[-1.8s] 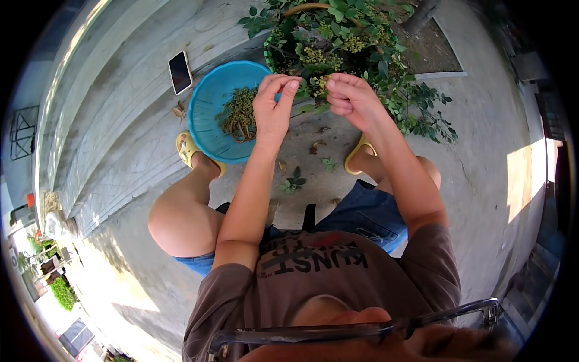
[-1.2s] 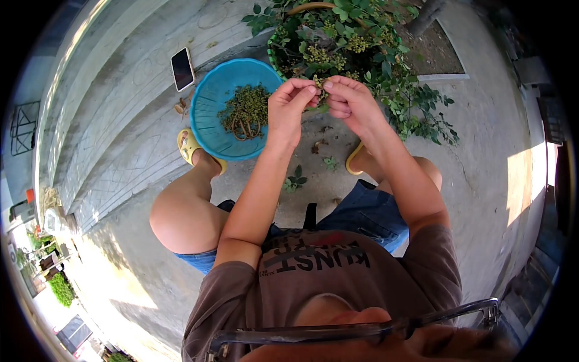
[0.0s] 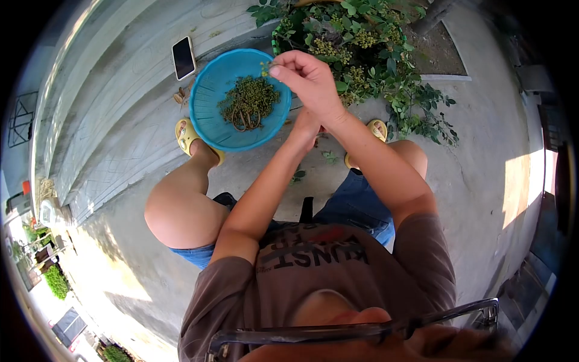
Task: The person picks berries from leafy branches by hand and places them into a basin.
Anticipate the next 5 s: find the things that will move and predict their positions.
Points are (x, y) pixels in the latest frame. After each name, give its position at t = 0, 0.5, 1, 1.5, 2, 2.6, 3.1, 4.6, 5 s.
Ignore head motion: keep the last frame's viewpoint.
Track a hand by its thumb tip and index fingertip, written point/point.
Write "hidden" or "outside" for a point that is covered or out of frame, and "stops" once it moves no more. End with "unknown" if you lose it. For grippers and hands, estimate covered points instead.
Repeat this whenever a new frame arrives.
small green berry cluster: (265, 69) (248, 83) hidden hidden hidden hidden hidden hidden hidden
green berry cluster: (325, 48) (325, 48) (325, 48) (325, 48) (349, 60) (354, 64) (353, 65) (352, 61) (390, 40)
left hand: (326, 98)/(329, 108) (320, 103)/(323, 106) (308, 59)/(307, 62) (310, 71)/(308, 71) (331, 82)/(330, 85) (335, 83)/(334, 86) (333, 85)/(332, 87) (330, 82)/(331, 83) (319, 80)/(318, 82)
right hand: (274, 72)/(273, 68) (256, 92)/(258, 90) (356, 51)/(353, 46) (340, 59)/(343, 51) (354, 70)/(358, 59) (362, 67)/(363, 62) (358, 68)/(359, 61) (356, 62)/(358, 56) (381, 47)/(384, 51)

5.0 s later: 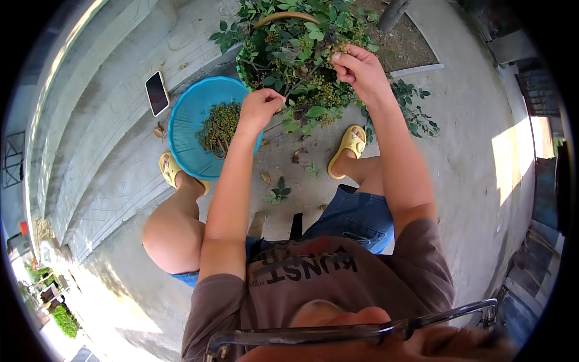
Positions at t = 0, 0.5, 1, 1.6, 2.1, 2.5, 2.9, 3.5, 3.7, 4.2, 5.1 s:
green berry cluster: (337, 52) (316, 77) (337, 82) (315, 107) (309, 108) (303, 108) (298, 104) hidden hidden hidden hidden
withered brown leaf: hidden (311, 76) (301, 122) (298, 183) stops
left hand: (283, 100)/(282, 102) (299, 78)/(293, 62) (303, 127)/(309, 110) (306, 103)/(306, 97) (297, 94)/(301, 98) (293, 96)/(296, 95) (290, 96)/(289, 98) (196, 80)/(207, 84) (216, 90)/(226, 100) (246, 88)/(248, 102) (242, 94)/(244, 103)
right hand: (336, 57)/(340, 61) (318, 84)/(320, 84) (336, 86)/(335, 83) (318, 106)/(312, 100) (315, 107)/(309, 102) (311, 107)/(307, 101) (306, 106)/(301, 101) (219, 118)/(214, 112) (251, 140)/(250, 141) (308, 158)/(309, 155) (294, 158)/(296, 156)

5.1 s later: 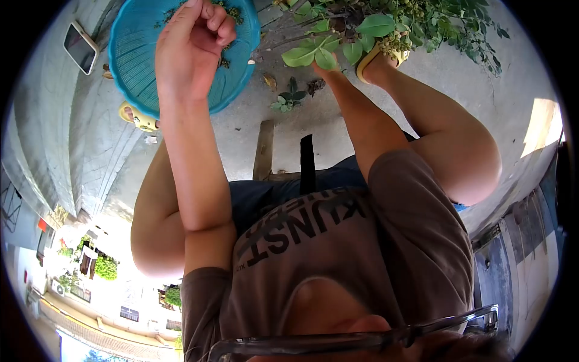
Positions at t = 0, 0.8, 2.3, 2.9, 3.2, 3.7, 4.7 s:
left hand: outside/(200, 16) outside/(175, 12) (170, 246)/(212, 240) outside unknown
right hand: (308, 54)/(311, 51) (314, 43)/(315, 44) (283, 161)/(282, 146) unknown

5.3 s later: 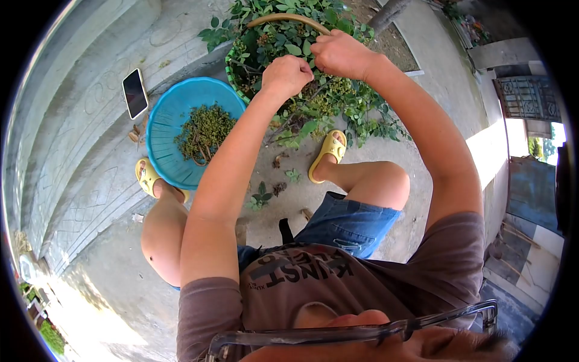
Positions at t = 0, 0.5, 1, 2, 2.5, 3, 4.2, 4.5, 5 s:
green berry cluster: hidden hidden (323, 53) (342, 86) (329, 90) (354, 67) hidden hidden hidden
left hand: (310, 79)/(306, 76) (306, 78)/(306, 76) (295, 58)/(295, 56) (331, 78)/(329, 77) (319, 73)/(317, 68) (314, 155)/(313, 151) (313, 84)/(304, 80) (315, 86)/(308, 83) (317, 86)/(310, 84)
right hand: (327, 67)/(329, 66) (320, 69)/(321, 66) (331, 47)/(327, 44) (341, 89)/(335, 79) (334, 91)/(322, 91) (351, 69)/(339, 53) (332, 80)/(340, 69) (336, 79)/(340, 72) (337, 80)/(338, 74)

